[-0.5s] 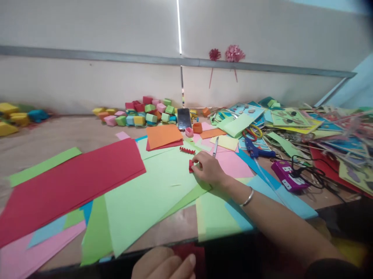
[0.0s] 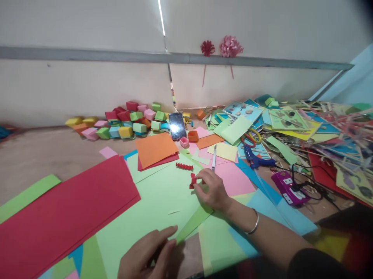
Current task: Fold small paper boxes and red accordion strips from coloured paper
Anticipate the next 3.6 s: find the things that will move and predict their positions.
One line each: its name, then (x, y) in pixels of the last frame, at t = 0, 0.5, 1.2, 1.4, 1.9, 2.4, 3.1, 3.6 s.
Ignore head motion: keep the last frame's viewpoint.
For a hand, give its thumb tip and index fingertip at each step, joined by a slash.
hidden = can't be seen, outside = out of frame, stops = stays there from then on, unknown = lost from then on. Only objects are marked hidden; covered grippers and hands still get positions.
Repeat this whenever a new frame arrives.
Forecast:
small folded red paper piece: (193, 181) (192, 183) (200, 170) (200, 172) (197, 175) (196, 174) (196, 174) (191, 171)
right hand: (197, 183)/(194, 184) (195, 184)/(194, 183) (201, 171)/(201, 170) (202, 171)/(200, 170) (201, 175)/(198, 173) (199, 176)/(197, 175) (199, 175)/(197, 172) (251, 157)/(254, 149)

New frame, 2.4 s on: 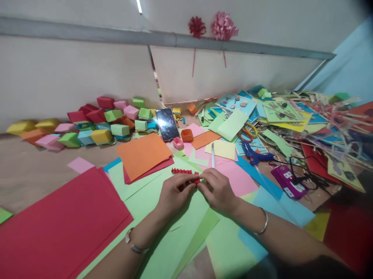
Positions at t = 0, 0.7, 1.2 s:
left hand: (195, 182)/(199, 177) (196, 180)/(199, 175) (193, 176)/(194, 169)
right hand: (201, 181)/(198, 180) (199, 178)/(197, 175) (251, 153)/(254, 144)

